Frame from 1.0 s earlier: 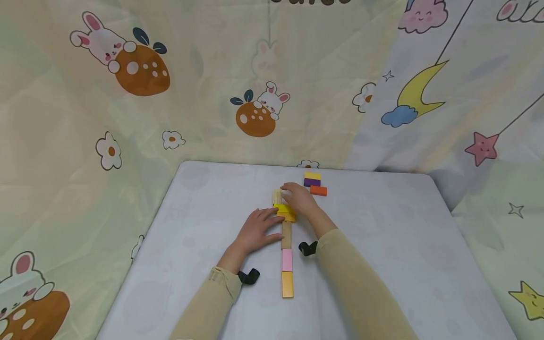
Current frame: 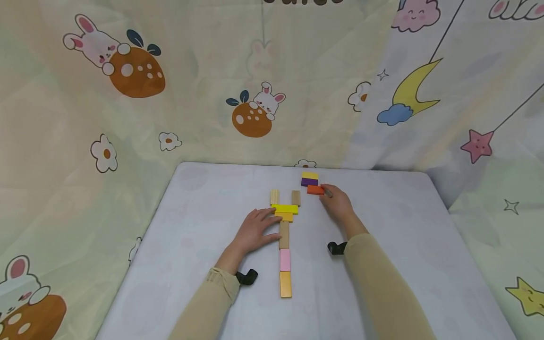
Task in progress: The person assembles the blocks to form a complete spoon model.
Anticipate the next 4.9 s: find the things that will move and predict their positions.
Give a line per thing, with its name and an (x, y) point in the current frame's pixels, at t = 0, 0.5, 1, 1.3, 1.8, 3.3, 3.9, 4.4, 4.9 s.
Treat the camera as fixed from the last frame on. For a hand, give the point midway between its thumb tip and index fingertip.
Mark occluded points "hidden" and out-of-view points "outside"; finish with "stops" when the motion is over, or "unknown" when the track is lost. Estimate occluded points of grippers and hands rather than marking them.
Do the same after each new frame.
red-orange block: (315, 190) (316, 191) (315, 191) (314, 191) (295, 194) (283, 199) stops
right hand: (323, 191) (324, 192) (324, 193) (321, 192) (302, 195) (289, 198) (291, 200) (298, 196) (299, 197)

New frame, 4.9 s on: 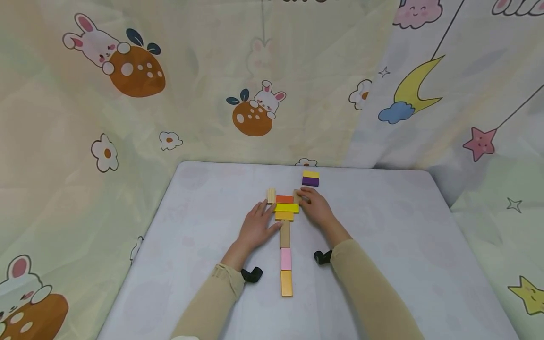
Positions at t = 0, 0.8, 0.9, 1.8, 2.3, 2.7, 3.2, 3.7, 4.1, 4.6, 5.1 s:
purple block: (310, 181) (310, 181) (310, 181) (310, 181) (310, 182) (310, 184) (311, 184) (310, 185) (301, 182) (289, 187) (285, 190)
right hand: (300, 196) (301, 195) (304, 193) (320, 187) (319, 187) (319, 186) (318, 186) (317, 186) (308, 184) (295, 188) (291, 190)

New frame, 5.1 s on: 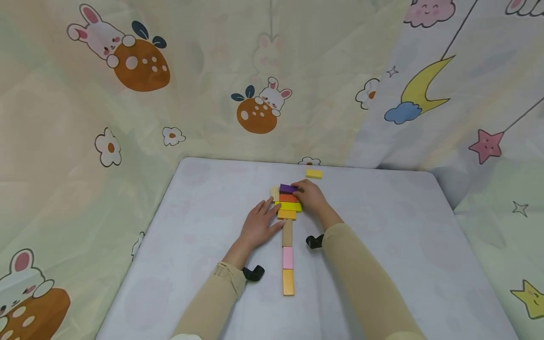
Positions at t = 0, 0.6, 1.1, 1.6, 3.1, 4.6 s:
small yellow block: (314, 174) (314, 174) (314, 174) (314, 174) (313, 176) (295, 182)
right hand: (294, 189) (295, 190) (295, 190) (296, 189) (322, 180) (303, 181)

